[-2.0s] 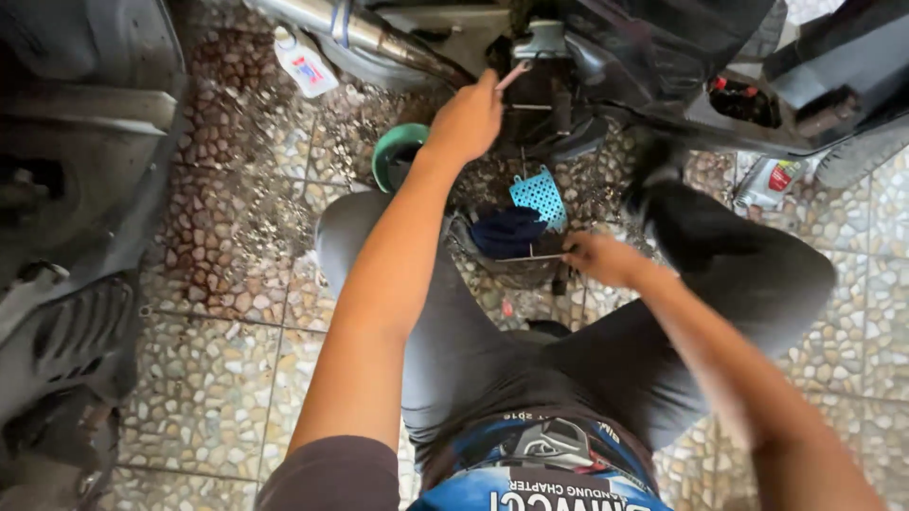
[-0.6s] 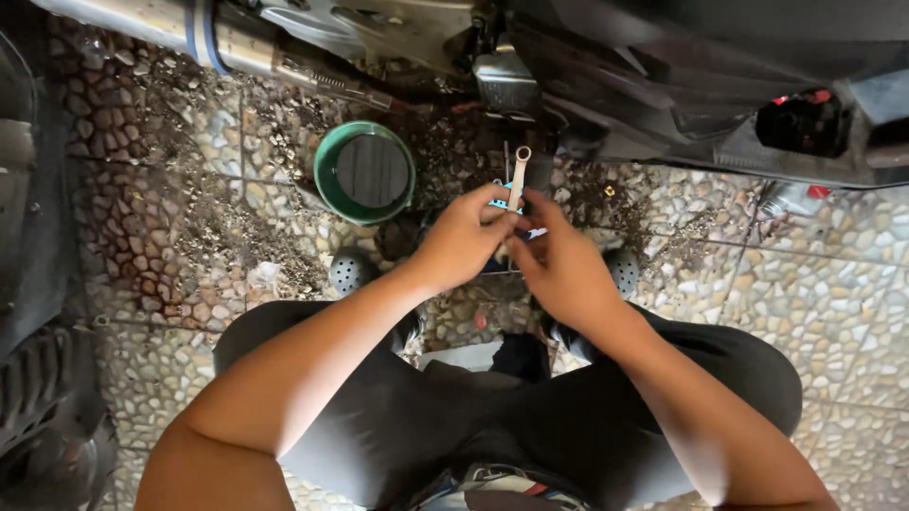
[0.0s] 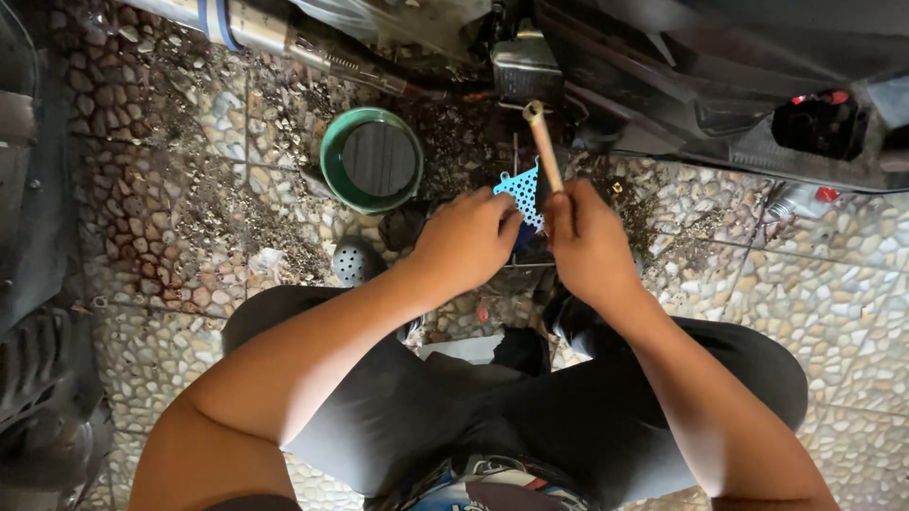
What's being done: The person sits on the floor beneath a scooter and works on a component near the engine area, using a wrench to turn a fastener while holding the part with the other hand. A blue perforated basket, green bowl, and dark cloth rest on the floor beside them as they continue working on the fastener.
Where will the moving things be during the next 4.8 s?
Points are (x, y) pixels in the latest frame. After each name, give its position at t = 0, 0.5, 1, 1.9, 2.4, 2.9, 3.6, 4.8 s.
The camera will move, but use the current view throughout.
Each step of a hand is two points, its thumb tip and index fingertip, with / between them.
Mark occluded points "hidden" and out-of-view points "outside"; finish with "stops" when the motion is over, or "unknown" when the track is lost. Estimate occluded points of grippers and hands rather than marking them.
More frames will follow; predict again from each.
silver combination wrench: (550, 162) (564, 162) (525, 191) (566, 198) (575, 175) (575, 174) (576, 186) (576, 185)
left hand: (516, 222)/(510, 213) (501, 254)/(484, 229) (499, 261)/(483, 235) (502, 263)/(485, 233) (502, 264)/(488, 233) stops
right hand: (556, 198)/(553, 210) (576, 188)/(578, 176) (540, 215)/(529, 209) (574, 193)/(560, 205) (567, 203)/(577, 208) (583, 217)/(600, 174) (581, 237)/(595, 214) (578, 236)/(594, 213)

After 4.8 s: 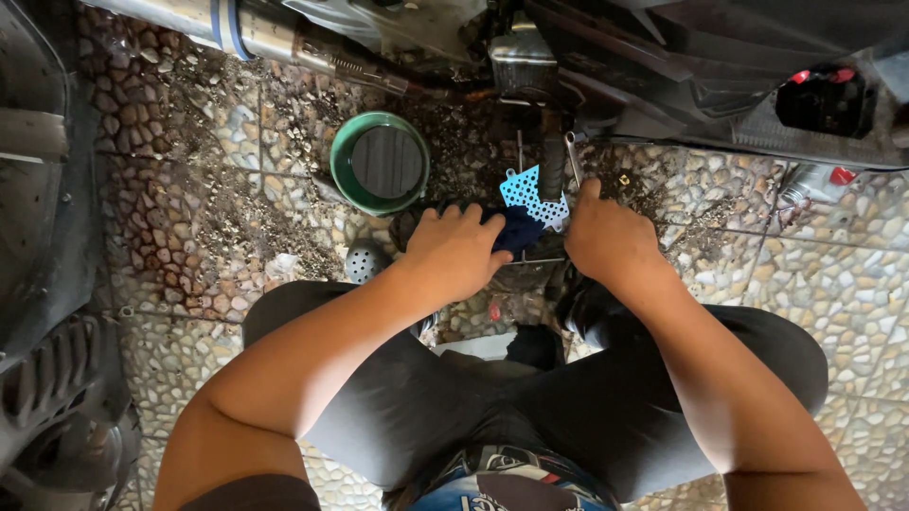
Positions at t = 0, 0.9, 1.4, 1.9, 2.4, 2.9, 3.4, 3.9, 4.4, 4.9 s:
silver combination wrench: (578, 175) (578, 174) (576, 176) (572, 170) (580, 165) (566, 162) (560, 161) (539, 167) (577, 158) (564, 159)
right hand: (583, 225)/(598, 202) (574, 207)/(596, 204) (575, 209)/(594, 201) (570, 193)/(589, 180) (584, 178)/(591, 166) (561, 191)/(581, 141) (535, 202)/(560, 149) (544, 202)/(551, 156) (569, 191)/(583, 143) (552, 202)/(584, 143)

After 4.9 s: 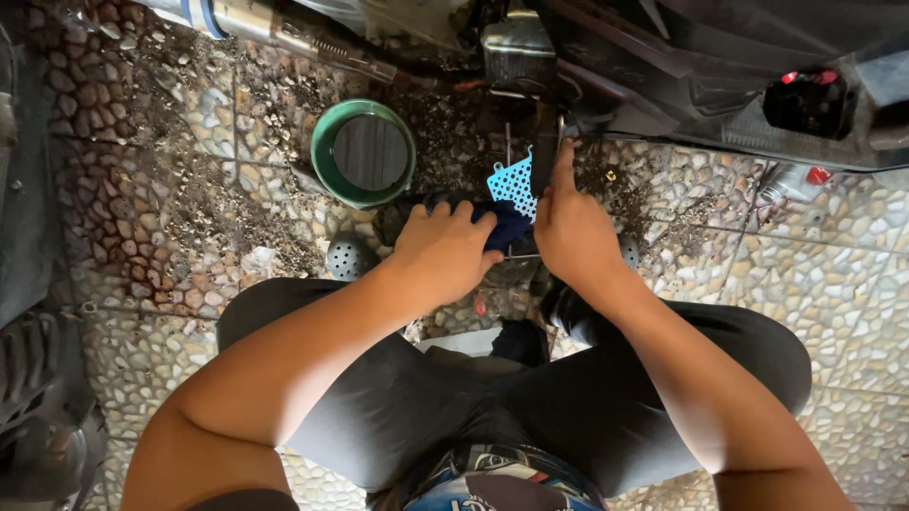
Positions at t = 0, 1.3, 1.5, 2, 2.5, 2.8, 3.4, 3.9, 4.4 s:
silver combination wrench: (558, 156) hidden hidden (565, 204) (545, 237) (580, 227) (574, 227) (583, 229) (610, 177)
left hand: (497, 258)/(486, 224) (510, 201)/(542, 177) (525, 200)/(543, 175) (518, 197)/(531, 177) (529, 201)/(528, 182) (539, 179)/(524, 173) (547, 126)/(518, 143) (544, 118)/(519, 145) (490, 87)/(495, 98)
right hand: (546, 199)/(579, 140) (603, 216)/(603, 183) (590, 216)/(591, 192) (571, 205)/(557, 213) (574, 251)/(574, 243) (602, 248)/(603, 234) (602, 252)/(603, 235) (607, 246)/(610, 239) (625, 199)/(631, 192)

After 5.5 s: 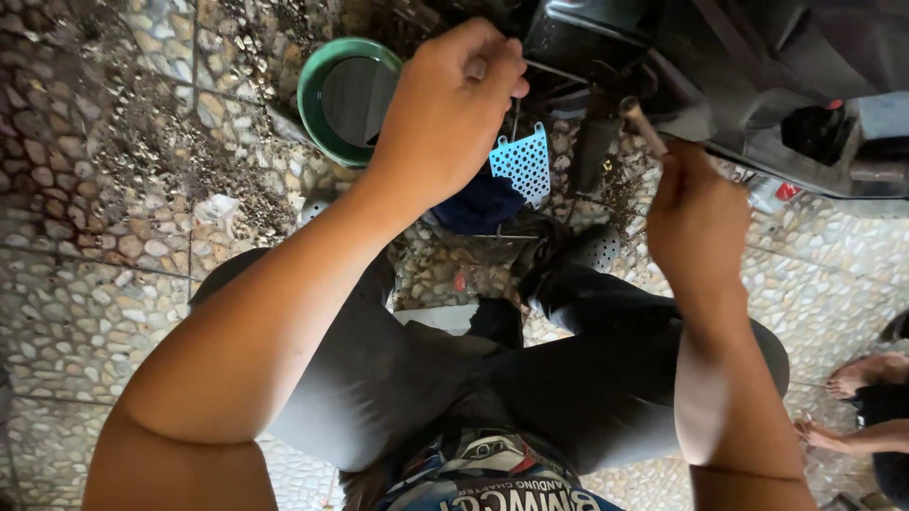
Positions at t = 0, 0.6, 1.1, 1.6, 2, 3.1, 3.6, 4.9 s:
silver combination wrench: (656, 145) (613, 201) (609, 143) (615, 142) (595, 130) (584, 115) (598, 168) (641, 131)
left hand: (520, 47)/(515, 70) (552, 63)/(541, 75) (554, 59)/(539, 79) (571, 52)/(556, 69) (563, 47)/(552, 62) (537, 62)/(531, 72) (582, 93)/(595, 53) (561, 136)/(586, 115)
right hand: (666, 159)/(661, 151) (615, 216)/(627, 209) (561, 175)/(587, 171) (559, 162)/(563, 168) (549, 149)/(563, 136) (572, 103)/(530, 111) (591, 185)/(571, 183) (622, 128)/(607, 146)

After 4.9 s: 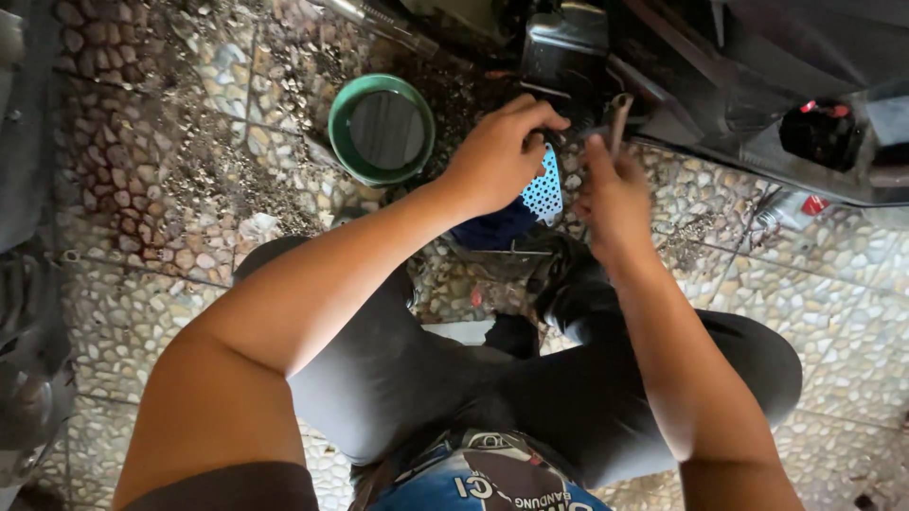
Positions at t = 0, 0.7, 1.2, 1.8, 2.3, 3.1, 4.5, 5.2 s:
silver combination wrench: (615, 142) (598, 160) (565, 158) (531, 81) (521, 36) (516, 2) (521, 11) hidden
left hand: (539, 143)/(560, 124) (550, 160)/(549, 146) (560, 164)/(567, 157) (534, 94)/(534, 104) (530, 36)/(505, 46) (529, 17)/outside (525, 16)/outside (529, 4)/(505, 4)
right hand: (597, 140)/(587, 158) (597, 169)/(586, 174) (561, 168)/(560, 161) (537, 177)/(541, 164) (535, 141)/(590, 102) (541, 140)/(589, 108) stops

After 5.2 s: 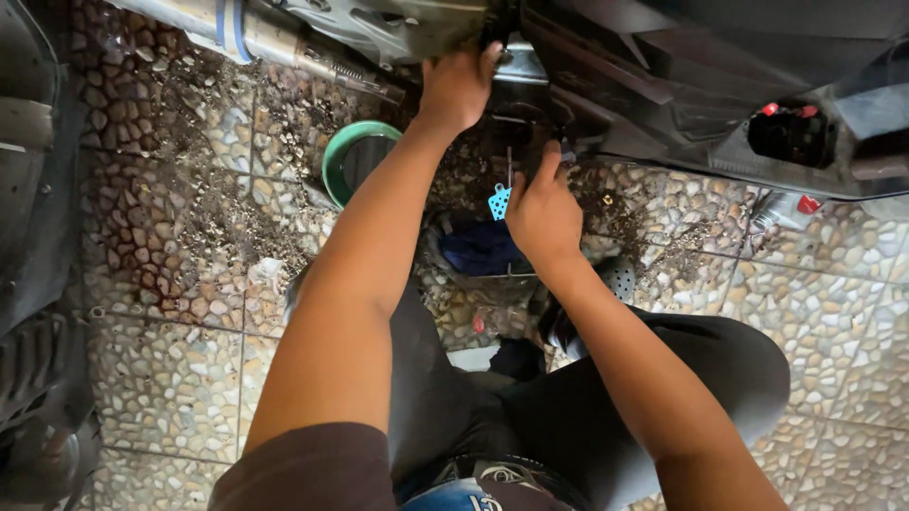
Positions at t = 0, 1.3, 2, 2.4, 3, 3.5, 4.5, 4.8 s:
left hand: (497, 50)/(477, 51) (501, 51)/(478, 25) (504, 50)/(463, 60) (500, 44)/(478, 3) (508, 57)/(459, 15) (516, 65)/(480, 40) (504, 52)/(479, 47) (504, 46)/(476, 7)

